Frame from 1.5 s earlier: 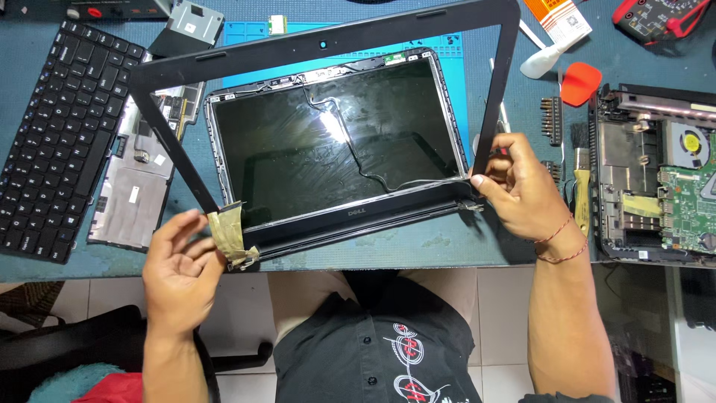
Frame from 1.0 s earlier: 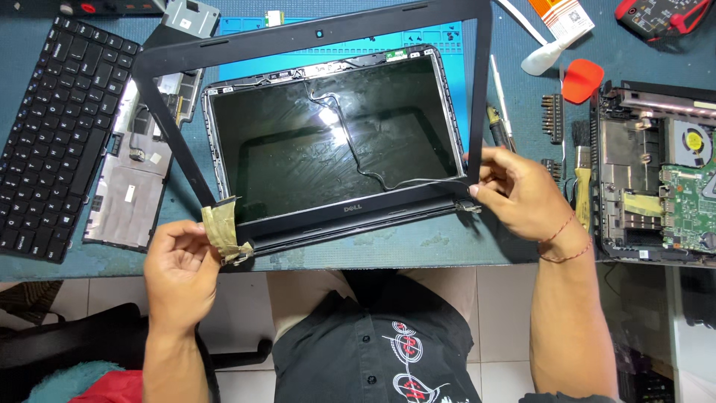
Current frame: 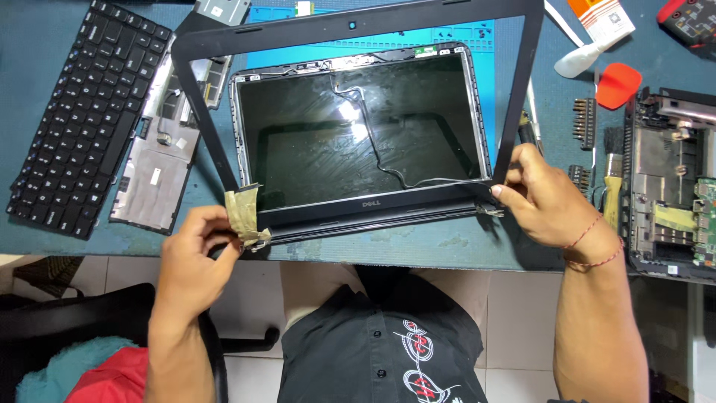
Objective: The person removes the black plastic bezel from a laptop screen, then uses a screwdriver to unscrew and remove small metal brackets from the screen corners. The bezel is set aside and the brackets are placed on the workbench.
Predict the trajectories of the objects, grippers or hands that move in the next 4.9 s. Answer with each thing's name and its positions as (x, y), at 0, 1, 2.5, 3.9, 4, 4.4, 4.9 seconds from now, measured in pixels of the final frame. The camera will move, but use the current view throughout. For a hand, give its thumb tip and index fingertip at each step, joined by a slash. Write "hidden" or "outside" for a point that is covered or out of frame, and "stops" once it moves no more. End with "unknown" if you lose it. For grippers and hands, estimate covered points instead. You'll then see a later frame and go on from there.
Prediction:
black plastic Dell screen bezel: (370, 204) (371, 205) (356, 211) (349, 212) stops
left hand: (236, 241)/(233, 217) (238, 248)/(221, 245) (461, 213)/(477, 200) (468, 227)/(465, 208) (464, 223)/(460, 206) (464, 217)/(468, 206) (466, 211)/(474, 197)
right hand: (499, 190)/(515, 178) (502, 197)/(517, 173) (482, 214)/(480, 180) (480, 224)/(487, 206) (482, 223)/(492, 206) (486, 220)/(490, 216) (487, 213)/(490, 215)

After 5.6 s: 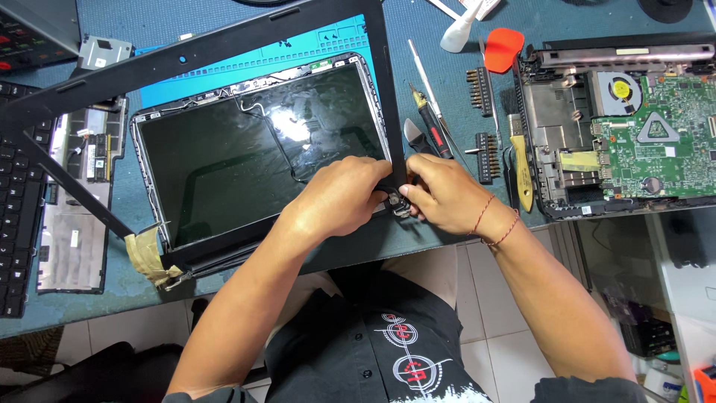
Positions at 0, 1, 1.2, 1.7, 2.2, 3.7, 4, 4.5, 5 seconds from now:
black plastic Dell screen bezel: (268, 227) (272, 214) (272, 212) (293, 214) (293, 215) (289, 216) stops
left hand: (379, 197)/(387, 174) (353, 198)/(353, 200) (350, 203)/(350, 207) (85, 304)/(89, 298) (152, 281)/(157, 258) (163, 264)/(157, 241) (165, 253)/(165, 237) (165, 277)/(159, 238) (166, 274)/(146, 234)
right hand: (409, 188)/(406, 187) (401, 175)/(392, 166) (399, 174)/(389, 165) (404, 189)/(407, 174) (417, 184)/(426, 172) (208, 251)/(201, 238) (199, 254)/(191, 240) (194, 255)/(195, 243) (197, 252)/(200, 243)

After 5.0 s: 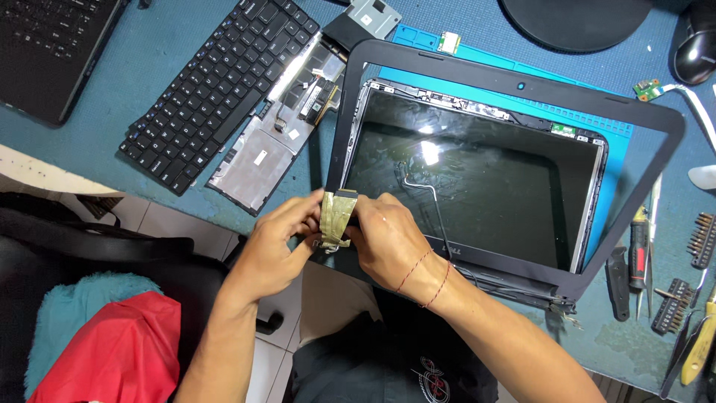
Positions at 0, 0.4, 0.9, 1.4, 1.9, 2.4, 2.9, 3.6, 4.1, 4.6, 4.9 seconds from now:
left hand: (317, 236)/(325, 193) (325, 246)/(327, 240) (323, 244)/(330, 237) (324, 247)/(330, 239) (320, 246)/(326, 239) (307, 244)/(320, 245) (307, 239)/(317, 243) (302, 234)/(318, 235) (310, 234)/(320, 219) (301, 231)/(313, 233) (296, 227)/(307, 230)

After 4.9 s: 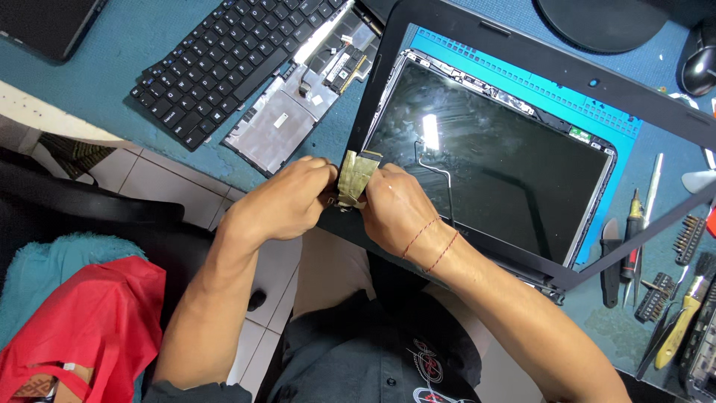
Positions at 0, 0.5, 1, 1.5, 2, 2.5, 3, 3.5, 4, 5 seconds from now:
black plastic Dell screen bezel: (463, 232) (465, 235) (462, 237) (467, 231) (475, 228) (472, 232) (482, 230) (481, 225) (477, 228) (507, 219)
left hand: (313, 194)/(323, 198) (329, 200)/(331, 203) (321, 194)/(326, 201) (324, 205)/(339, 170) (339, 212)/(338, 197) (345, 222)/(344, 211) (356, 225)/(343, 214) (361, 226)/(338, 225) (356, 225)/(337, 228) (331, 164)/(339, 155)
right hand: (363, 200)/(371, 198) (360, 204)/(367, 199) (360, 201)/(367, 200) (364, 198)/(366, 190) (366, 195)/(369, 189) (369, 206)/(371, 199) (372, 206)/(372, 202) (365, 205)/(366, 201) (365, 205)/(366, 199) (391, 167)/(383, 138)

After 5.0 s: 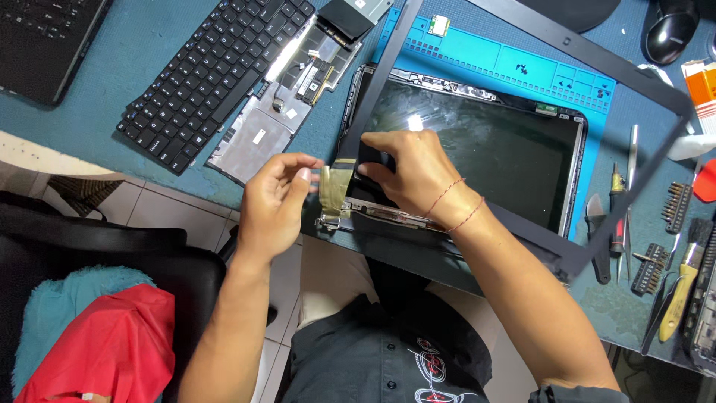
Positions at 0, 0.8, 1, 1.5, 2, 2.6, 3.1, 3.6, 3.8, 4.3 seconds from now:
black plastic Dell screen bezel: (483, 205) (481, 188) (481, 188) (481, 189) (476, 186) (465, 185) (469, 167) (464, 146) (461, 141) (476, 78)
left hand: (307, 171)/(314, 161) (344, 187)/(340, 167) (344, 197)/(342, 174) (343, 198)/(349, 184) (342, 190)/(349, 179) (327, 187)/(336, 171) (337, 170)/(335, 153) (329, 144)/(325, 132) (330, 136)/(325, 124) (334, 76)/(327, 65)
right hand: (366, 168)/(356, 141) (362, 174)/(346, 152) (362, 178)/(348, 158) (367, 186)/(351, 165) (364, 183)/(349, 163) (635, 146)/(662, 141) (595, 190)/(610, 190) (576, 188)/(593, 148) (571, 186)/(593, 146) (593, 118)/(623, 84)

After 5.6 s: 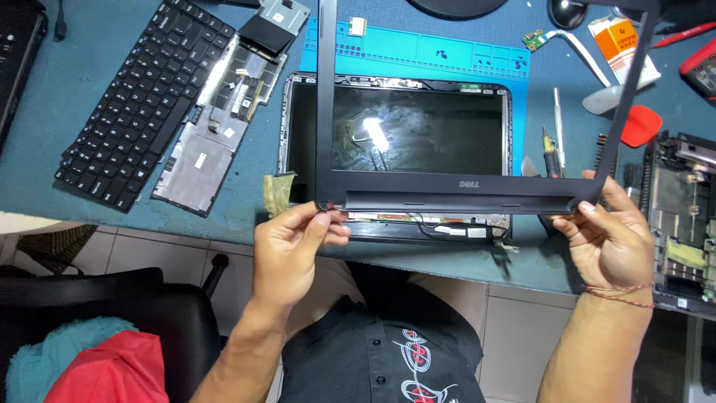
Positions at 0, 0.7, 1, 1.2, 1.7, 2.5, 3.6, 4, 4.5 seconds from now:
black plastic Dell screen bezel: (469, 185) (470, 199) (467, 204) (454, 206) (437, 213) (429, 224) (427, 213) (436, 189) (472, 179)
left hand: (326, 214)/(338, 212) (353, 230)/(354, 227) (386, 259)/(391, 257) (395, 246)/(402, 245) (379, 255)/(368, 242) (390, 262)/(387, 254) (367, 227)/(389, 231) (341, 216)/(341, 223) (325, 202)/(335, 189)
right hand: (584, 207)/(587, 176) (589, 218)/(594, 186) (579, 211)/(583, 182) (567, 208)/(569, 180) (552, 232)/(560, 204) (550, 234)/(557, 205) (544, 218)/(565, 205) (552, 204)/(570, 188) (584, 196)/(604, 201)

